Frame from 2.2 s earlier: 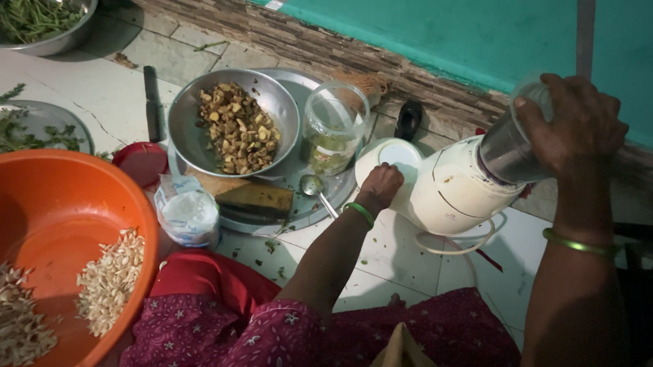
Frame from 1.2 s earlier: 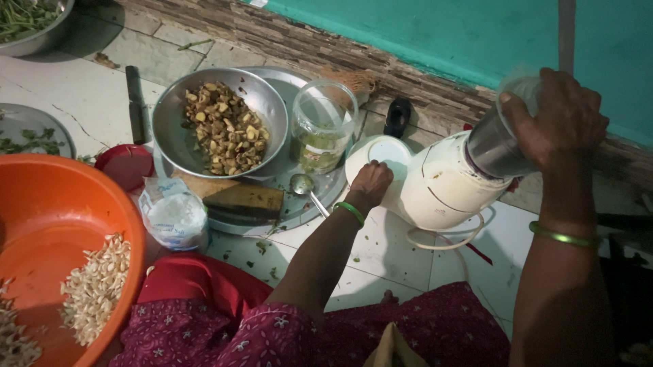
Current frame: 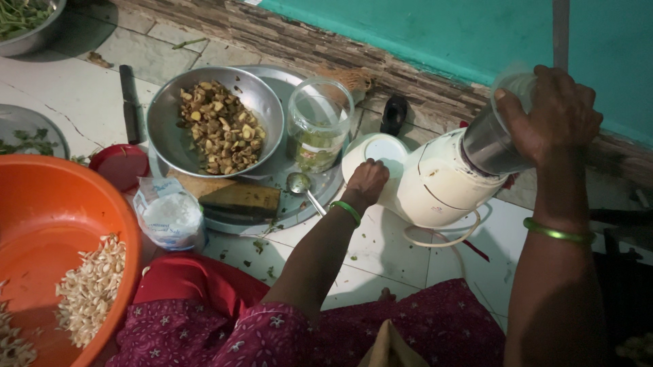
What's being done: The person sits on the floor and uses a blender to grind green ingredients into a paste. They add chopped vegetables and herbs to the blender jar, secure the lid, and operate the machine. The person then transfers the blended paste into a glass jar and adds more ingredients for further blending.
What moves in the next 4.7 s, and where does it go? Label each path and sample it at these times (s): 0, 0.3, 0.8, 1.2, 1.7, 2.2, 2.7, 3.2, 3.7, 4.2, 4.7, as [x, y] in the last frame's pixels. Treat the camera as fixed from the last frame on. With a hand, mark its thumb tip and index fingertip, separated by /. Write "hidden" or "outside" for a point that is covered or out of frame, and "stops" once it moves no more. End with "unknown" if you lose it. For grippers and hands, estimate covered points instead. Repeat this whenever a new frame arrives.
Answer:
left hand: [374, 181]/[378, 177] [374, 181]/[378, 176] [375, 179]/[379, 175] [372, 186]/[378, 176] [369, 189]/[371, 188] [373, 181]/[373, 182] stops

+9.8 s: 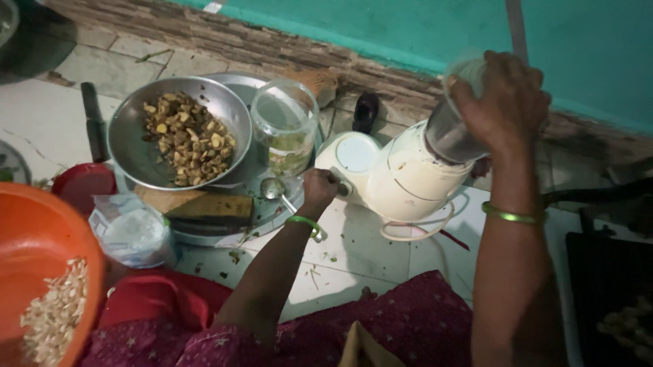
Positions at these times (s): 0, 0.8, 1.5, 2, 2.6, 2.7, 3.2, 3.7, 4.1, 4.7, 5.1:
steel blender jar: [457, 129] [457, 129] [457, 129] [457, 129] [473, 109] [493, 83] [298, 127] [257, 89] [286, 50] [295, 53] [301, 40]
translucent blender lid: [473, 84] [483, 88] [531, 164] [367, 261] [370, 274] [367, 276] [354, 256] [360, 240] stops
steel spoon: [289, 206] [289, 206] [289, 206] [289, 206] [289, 206] [289, 206] [289, 206] [303, 132] [320, 38] [302, 71] [319, 46]
left hand: [341, 184]/[336, 180] [348, 239]/[345, 227] [296, 229]/[289, 218] [457, 83]/[441, 74] [456, 75]/[456, 58] [468, 54]/[470, 31] [239, 118]/[252, 68] [189, 77]/[196, 26] [256, 34]/outside [302, 55]/[302, 19] [306, 48]/[309, 26]
right hand: [456, 87]/[490, 55] [441, 128]/[489, 51] [494, 185]/[496, 142] [368, 250]/[356, 236] [359, 233]/[358, 208] [357, 234]/[358, 212] [325, 220]/[326, 208] [358, 206]/[352, 195] [348, 90]/[341, 66] [336, 98]/[317, 74] [327, 75]/[320, 54]

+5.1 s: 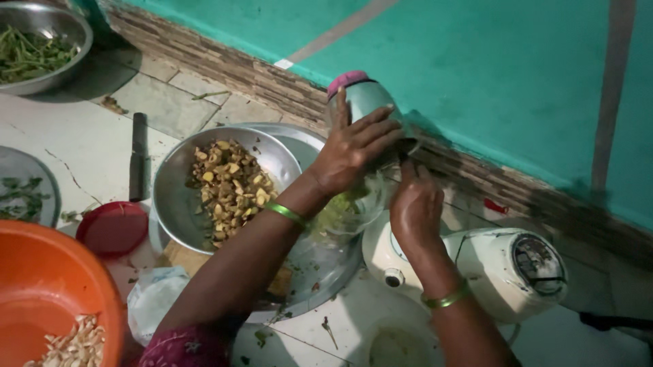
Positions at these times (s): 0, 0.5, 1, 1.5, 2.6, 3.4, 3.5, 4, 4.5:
steel blender jar: [368, 120] [368, 129] [370, 130] [377, 124] [381, 137] [389, 142] stops
left hand: [387, 151]/[397, 133] [364, 143]/[377, 117] [361, 135]/[374, 112] [385, 147]/[387, 118] [339, 137]/[367, 110] [357, 142]/[381, 113] [359, 145]/[383, 116] [344, 135]/[363, 102] [356, 141]/[376, 115]
right hand: [404, 181]/[400, 158] [389, 171]/[389, 146] [394, 199]/[379, 165] [388, 176]/[381, 161] [385, 171]/[379, 142] [404, 174]/[405, 139] [403, 175]/[401, 154] [413, 195]/[397, 164] [396, 187]/[399, 150]

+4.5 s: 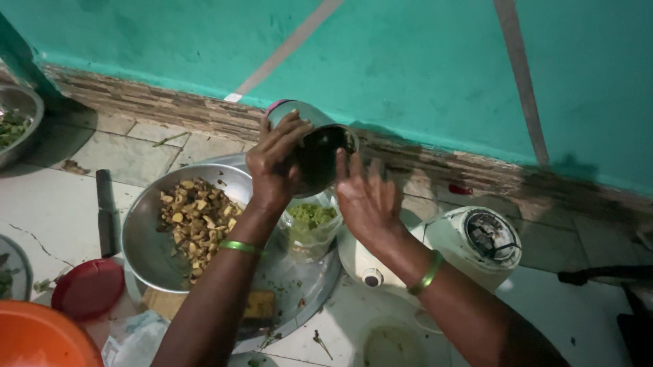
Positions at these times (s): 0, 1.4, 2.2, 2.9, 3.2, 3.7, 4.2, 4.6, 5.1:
steel blender jar: [312, 147] [303, 158] [322, 144] [306, 140] [239, 151] [284, 359] outside outside outside
steel spoon: hidden hidden hidden [332, 210] [335, 228] [324, 215] [331, 221] [332, 232] [355, 204]
left hand: [298, 154]/[307, 127] [273, 165]/[287, 131] [313, 150]/[321, 132] [322, 159]/[312, 129] [221, 148]/[204, 128] [244, 354]/[245, 328] [270, 351]/[274, 326] [275, 343]/[273, 324] [267, 344]/[267, 326]
right hand: [348, 188]/[344, 153] [333, 185]/[320, 158] [341, 190]/[335, 173] [365, 259]/[347, 220] [374, 261]/[353, 235] [359, 237]/[345, 216] [357, 226]/[350, 219] [373, 246]/[359, 235] [366, 234]/[360, 233]

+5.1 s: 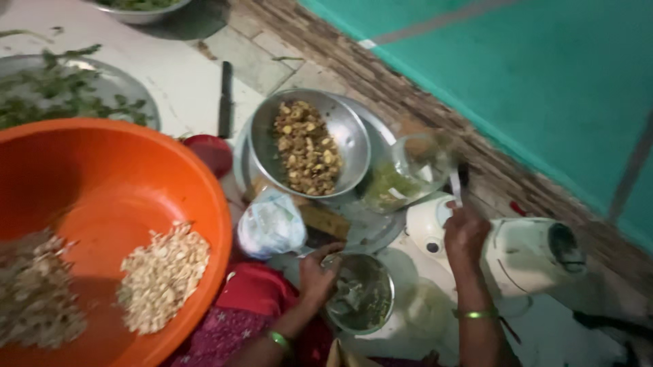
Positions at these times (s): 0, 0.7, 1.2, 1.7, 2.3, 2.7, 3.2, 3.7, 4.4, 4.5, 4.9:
bunch of green coriander: [51, 96] [51, 96] [51, 96] [51, 96] [51, 96] [89, 140] [79, 127] [81, 109] [133, 107] [132, 109] [150, 53]
left hand: [337, 256]/[339, 244] [155, 286]/[147, 268] [159, 262]/[140, 253] [201, 171]/[181, 153] [100, 158]/[93, 154] [90, 113]/[65, 115] [53, 109]/[38, 108] [54, 117]/outside [41, 130]/[56, 125] [58, 140]/[71, 144] [83, 161]/[81, 168]
right hand: [451, 209]/[445, 207] [420, 173]/[416, 169] [192, 221]/[187, 206] [289, 134]/[287, 124] [286, 169]/[280, 148] [246, 200]/[231, 162] [244, 198]/[230, 163] [122, 145]/[122, 116] [78, 101]/[80, 91] [88, 96]/[92, 91] [113, 6]/outside

